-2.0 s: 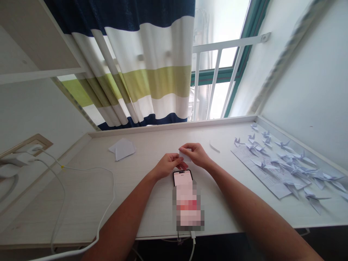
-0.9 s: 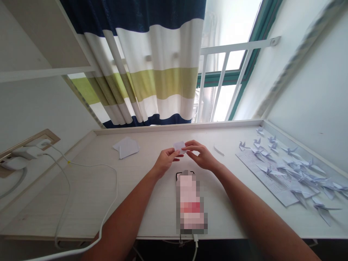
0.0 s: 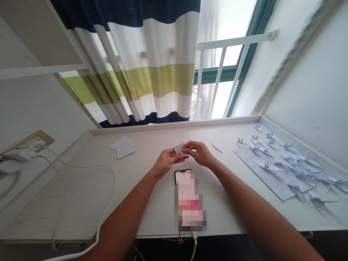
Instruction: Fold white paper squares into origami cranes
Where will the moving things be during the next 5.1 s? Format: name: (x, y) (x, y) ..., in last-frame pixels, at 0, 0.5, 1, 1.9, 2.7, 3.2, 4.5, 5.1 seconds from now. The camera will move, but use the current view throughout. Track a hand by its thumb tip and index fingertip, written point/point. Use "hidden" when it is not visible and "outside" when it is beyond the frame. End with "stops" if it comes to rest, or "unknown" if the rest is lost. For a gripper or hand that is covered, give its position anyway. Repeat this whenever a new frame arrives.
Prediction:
left hand: (183, 152)/(186, 149) (183, 152)/(185, 149) (184, 153)/(186, 149) (183, 152)/(186, 151) (180, 148)/(184, 152) (180, 148)/(179, 147) (181, 150)/(181, 154) (185, 153)/(184, 154)

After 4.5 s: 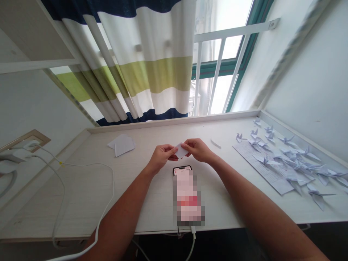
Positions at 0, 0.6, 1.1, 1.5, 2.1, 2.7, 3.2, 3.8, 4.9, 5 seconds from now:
small folded white paper square: (181, 151) (182, 148) (174, 143) (177, 144) (177, 144) (179, 144) (179, 146) (179, 145) (181, 148) (183, 150)
left hand: (179, 146)/(179, 151) (184, 150)/(182, 150) (177, 145)/(177, 144) (179, 147)/(178, 149) (179, 147)/(180, 149) (181, 150)/(183, 151) (182, 149)/(183, 152) (181, 149)/(181, 151) (184, 151)/(183, 155) (184, 153)/(183, 157)
right hand: (180, 144)/(183, 151) (181, 141)/(183, 147) (182, 145)/(177, 144) (182, 147)/(179, 148) (181, 145)/(181, 146) (181, 143)/(181, 145) (181, 143)/(181, 145) (182, 141)/(181, 139) (180, 145)/(179, 143) (180, 148)/(177, 145)

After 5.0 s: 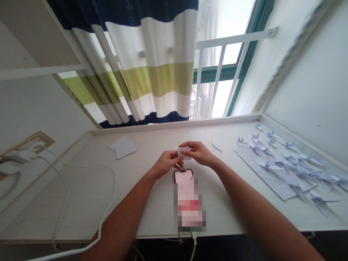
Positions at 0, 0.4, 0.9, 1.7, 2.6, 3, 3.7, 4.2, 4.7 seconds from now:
small folded white paper square: (184, 153) (183, 155) (182, 154) (184, 153) (186, 156) (182, 147) (180, 146) (181, 147) (177, 149)
left hand: (186, 156)/(184, 160) (184, 159)/(181, 163) (182, 158)/(180, 162) (181, 153)/(182, 158) (183, 152)/(189, 157) (179, 147)/(183, 148) (182, 148)/(182, 150) (180, 151)/(180, 148) (176, 151)/(176, 149)
right hand: (181, 151)/(179, 148) (181, 152)/(175, 150) (182, 149)/(181, 152) (184, 147)/(181, 149) (182, 151)/(183, 156) (182, 147)/(181, 146) (182, 146)/(182, 146) (182, 146)/(184, 146) (178, 150)/(179, 149)

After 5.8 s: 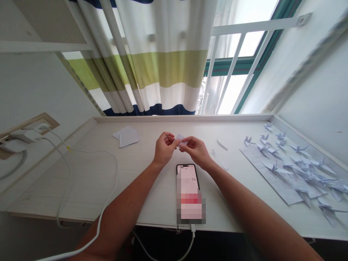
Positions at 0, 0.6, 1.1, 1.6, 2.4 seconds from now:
left hand: (182, 140)/(174, 137) (181, 139)/(181, 139) (181, 140)/(180, 137) (180, 139)/(177, 137) (186, 143)/(186, 146)
right hand: (180, 144)/(182, 142) (181, 146)/(190, 142) (181, 145)/(188, 142) (183, 142)/(186, 139) (186, 140)/(187, 139)

